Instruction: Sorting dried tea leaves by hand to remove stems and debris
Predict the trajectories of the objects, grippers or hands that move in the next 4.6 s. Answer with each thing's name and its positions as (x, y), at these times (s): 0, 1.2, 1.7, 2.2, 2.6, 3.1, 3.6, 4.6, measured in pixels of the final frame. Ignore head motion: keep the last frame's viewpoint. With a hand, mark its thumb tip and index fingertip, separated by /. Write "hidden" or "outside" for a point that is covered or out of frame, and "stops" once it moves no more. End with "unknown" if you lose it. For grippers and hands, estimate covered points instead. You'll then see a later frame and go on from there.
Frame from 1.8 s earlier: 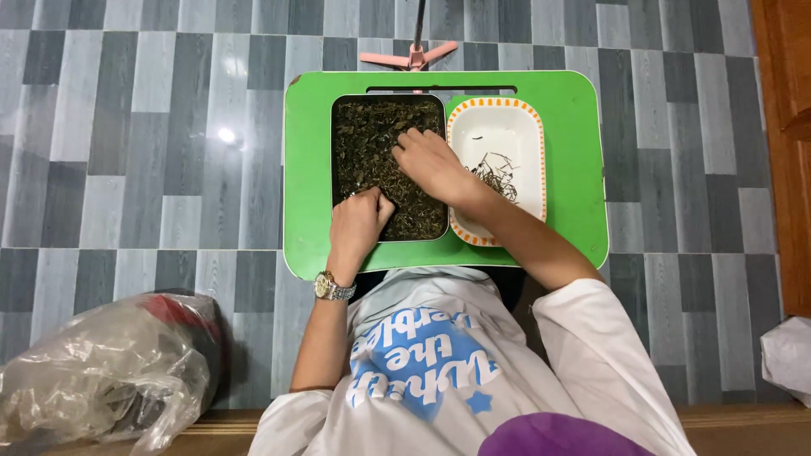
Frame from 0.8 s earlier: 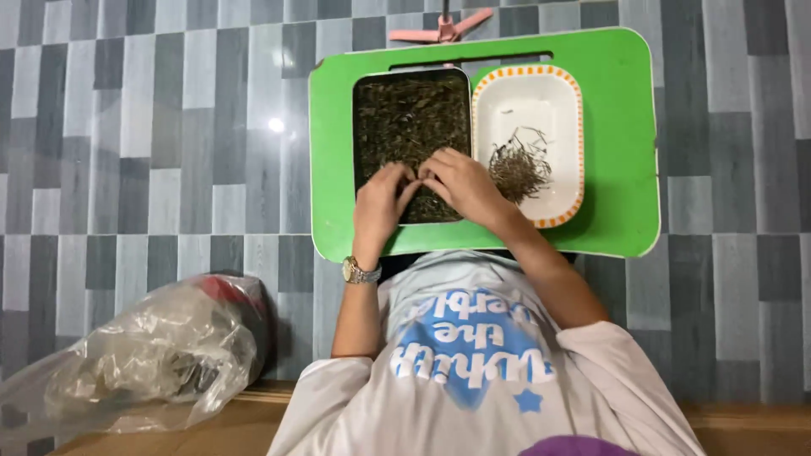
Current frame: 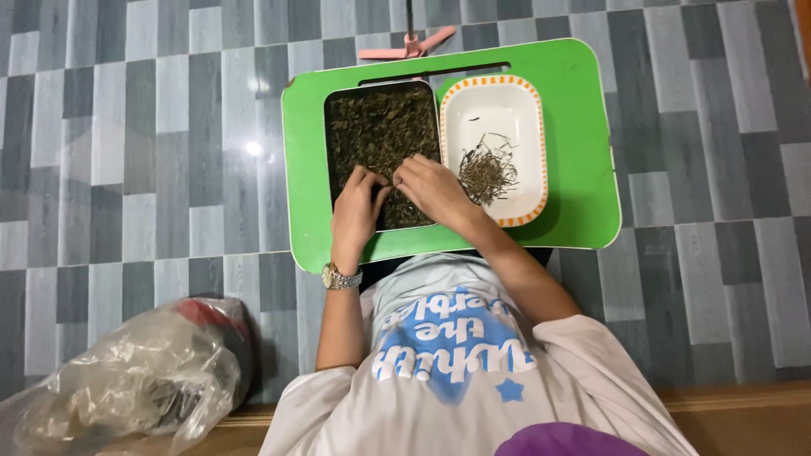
left hand: (390, 190)/(385, 186) (390, 185)/(384, 182) (406, 203)/(391, 178) (409, 206)/(394, 182) (405, 205)/(392, 184) (400, 189)/(386, 180) (362, 154)/(356, 140) (377, 168)/(360, 164)
right hand: (397, 186)/(397, 181) (466, 185)/(471, 168) (457, 197)/(448, 162) (455, 200)/(447, 162) (495, 151)/(492, 139) (549, 163)/(537, 159) (634, 207)/(626, 207) (401, 154)/(403, 143)

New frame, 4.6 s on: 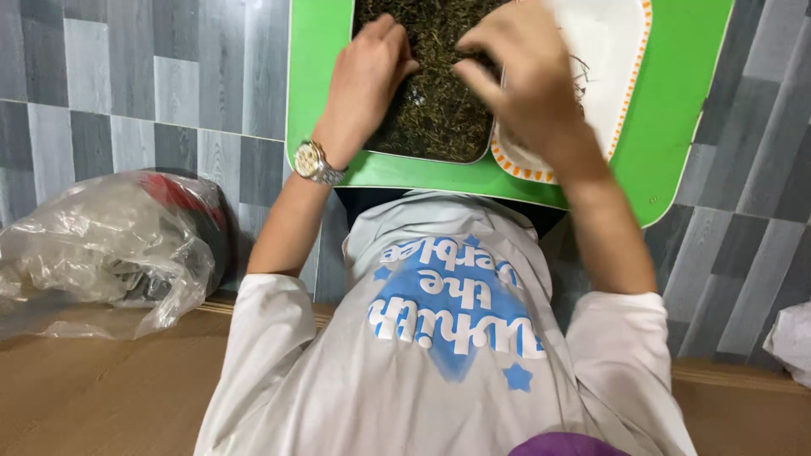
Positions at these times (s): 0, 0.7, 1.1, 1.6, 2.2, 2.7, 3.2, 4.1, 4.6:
left hand: (415, 66)/(396, 55) (412, 84)/(399, 88) (415, 83)/(417, 80) (398, 93)/(397, 93) (411, 105)/(405, 111) (398, 107)/(403, 106) (395, 97)/(391, 103) (469, 116)/(463, 111) (563, 137)/(560, 133)
right hand: (460, 57)/(468, 42) (448, 70)/(450, 83) (560, 107)/(557, 108) (503, 99)/(509, 99) (465, 86)/(466, 97) (476, 102)/(483, 103) (497, 118)/(499, 115) (532, 107)/(534, 103) (584, 122)/(596, 114)

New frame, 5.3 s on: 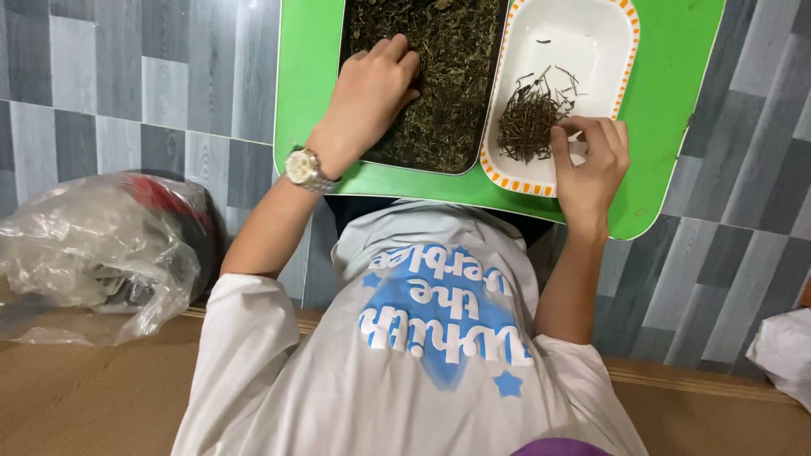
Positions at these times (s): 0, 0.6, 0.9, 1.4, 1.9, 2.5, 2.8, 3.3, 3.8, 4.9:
thin tea stem: hidden hidden hidden (438, 72) (447, 79) (453, 76) (430, 114) (464, 141) hidden hidden
left hand: (409, 89)/(405, 72) (399, 81)/(389, 83) (402, 92)/(388, 93) (404, 85)/(400, 92) (444, 82)/(440, 83) (442, 80)/(437, 86) (433, 119)/(427, 119) (464, 146)/(454, 137) (372, 53)/(392, 34) (399, 46)/(410, 46)
right hand: (559, 123)/(561, 129) (438, 74)/(447, 67) (437, 69)/(448, 67) (440, 75)/(440, 71) (450, 80)/(451, 76) (460, 83)/(461, 67) (434, 116)/(438, 112) (471, 137)/(471, 136) (542, 129)/(550, 118) (542, 127)/(547, 123)

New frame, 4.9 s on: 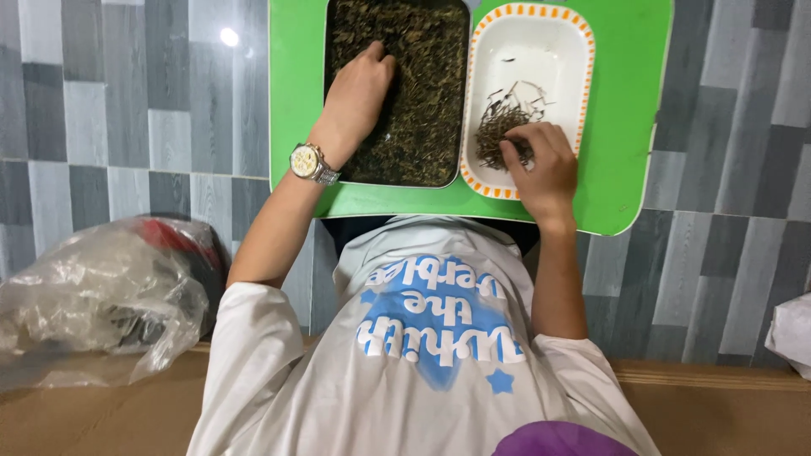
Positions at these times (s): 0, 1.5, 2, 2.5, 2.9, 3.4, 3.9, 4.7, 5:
left hand: (371, 83)/(380, 82) (388, 66)/(400, 56) (394, 69)/(402, 62) (382, 87)/(381, 98) (383, 116)/(379, 113) (389, 133)/(387, 129) (411, 135)/(416, 132) (439, 148)/(436, 143) (376, 165)/(341, 106)
right hand: (506, 140)/(510, 137) (503, 138)/(506, 135) (501, 141)/(506, 137) (485, 134)/(489, 127) (383, 115)/(379, 108) (399, 120)/(396, 121) (524, 142)/(527, 147) (504, 147)/(514, 140) (411, 157)/(409, 94)

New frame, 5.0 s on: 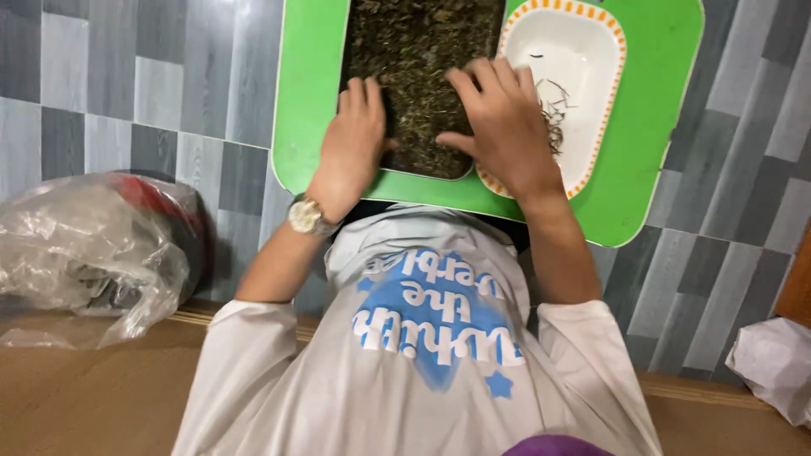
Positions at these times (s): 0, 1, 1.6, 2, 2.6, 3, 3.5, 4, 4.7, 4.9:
left hand: (396, 148)/(370, 79) (418, 98)/(400, 50) (401, 86)/(406, 50) (410, 85)/(415, 60) (410, 79)/(410, 68) (409, 87)/(396, 91) (412, 98)/(407, 94) (394, 82)/(408, 74) (416, 112)/(410, 110) (411, 112)/(406, 111)
right hand: (441, 144)/(452, 76) (426, 100)/(424, 64) (413, 72)/(409, 66) (426, 71)/(431, 77) (450, 83)/(452, 78) (447, 104)/(451, 89) (447, 91)/(456, 93) (503, 111)/(507, 104) (537, 140)/(541, 137) (540, 138)/(545, 138)

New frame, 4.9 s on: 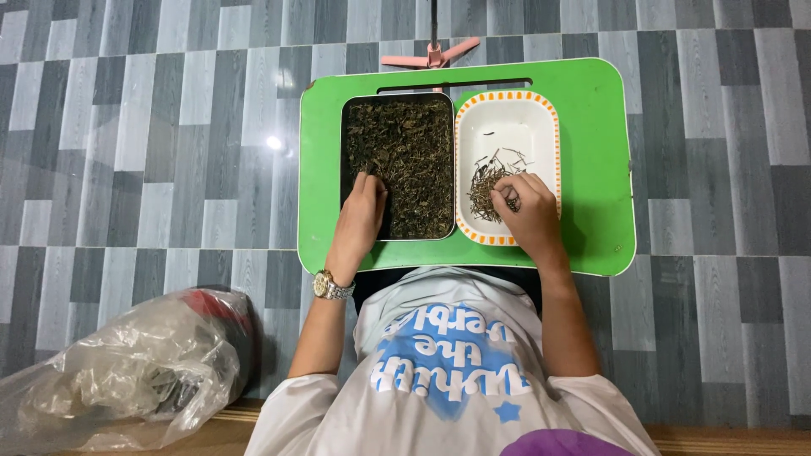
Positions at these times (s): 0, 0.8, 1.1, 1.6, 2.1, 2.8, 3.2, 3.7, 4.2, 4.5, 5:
left hand: (386, 194)/(383, 194) (491, 199)/(486, 198) (492, 193)/(487, 191) (432, 177)/(440, 177) (398, 166)/(407, 155) (401, 163)/(407, 157) (416, 180)/(403, 178) (495, 196)/(495, 197) (497, 191)/(488, 190) (503, 198)/(493, 186) (457, 206)/(453, 206)

